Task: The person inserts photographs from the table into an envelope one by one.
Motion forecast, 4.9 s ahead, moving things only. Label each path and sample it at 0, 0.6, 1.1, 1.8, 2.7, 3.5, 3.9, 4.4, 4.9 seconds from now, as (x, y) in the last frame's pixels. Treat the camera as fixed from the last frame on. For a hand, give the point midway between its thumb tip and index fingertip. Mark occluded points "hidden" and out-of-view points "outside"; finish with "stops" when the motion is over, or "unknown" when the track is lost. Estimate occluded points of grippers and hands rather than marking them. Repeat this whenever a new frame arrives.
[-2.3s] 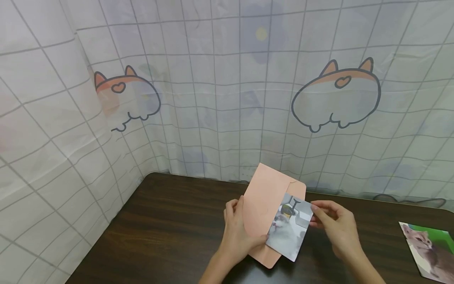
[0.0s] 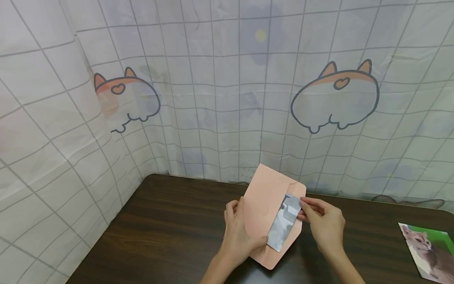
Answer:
pink envelope: (266, 213) (270, 214) (272, 215) (274, 215) (275, 216) (280, 223) stops
grey and white cat photo: (284, 222) (284, 222) (285, 221) (285, 220) (286, 221) (289, 228) stops
left hand: (252, 213) (256, 214) (258, 214) (258, 214) (259, 215) (262, 218) stops
right hand: (297, 197) (295, 196) (294, 195) (294, 195) (297, 195) (314, 191) (323, 190) (333, 189) (351, 191)

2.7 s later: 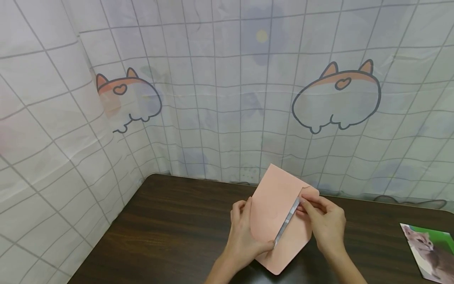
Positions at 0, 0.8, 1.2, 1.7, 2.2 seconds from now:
pink envelope: (276, 216) (282, 223) stops
grey and white cat photo: (287, 221) (290, 229) stops
right hand: (298, 195) (315, 191) (324, 190) (334, 190) (352, 191)

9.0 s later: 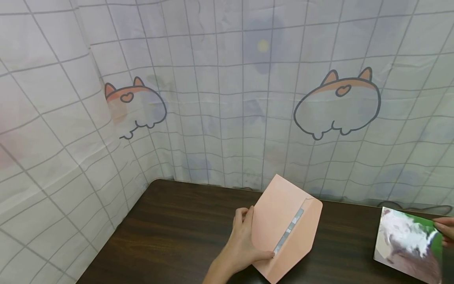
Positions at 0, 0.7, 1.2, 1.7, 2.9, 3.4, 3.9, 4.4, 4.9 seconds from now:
grey and white cat photo: (289, 231) (286, 228) (286, 230) (286, 229) (286, 226) (285, 227) (285, 227) (284, 228) (297, 207)
cat photo with green background: hidden hidden (373, 241) (355, 239) (324, 242) (316, 244) (312, 244) (306, 244) (301, 246)

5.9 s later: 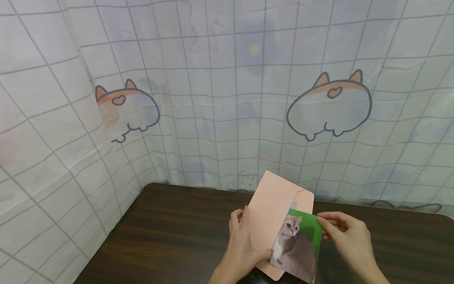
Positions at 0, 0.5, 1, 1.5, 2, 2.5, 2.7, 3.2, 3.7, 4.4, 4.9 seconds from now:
pink envelope: (273, 222) (278, 225) (280, 226) (277, 224) (277, 225) (279, 225) (279, 226) (281, 226) stops
cat photo with green background: (296, 245) (298, 241) (297, 233) (293, 230) (291, 231) stops
right hand: (314, 214) (316, 213) (315, 211) (309, 210) (307, 209) (304, 207) (303, 207) (300, 207) (300, 204) (301, 203) (303, 206)

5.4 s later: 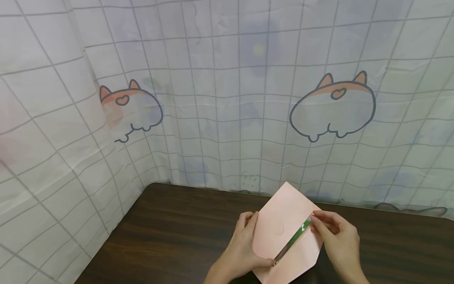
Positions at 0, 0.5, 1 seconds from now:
left hand: (265, 230) (270, 240) unknown

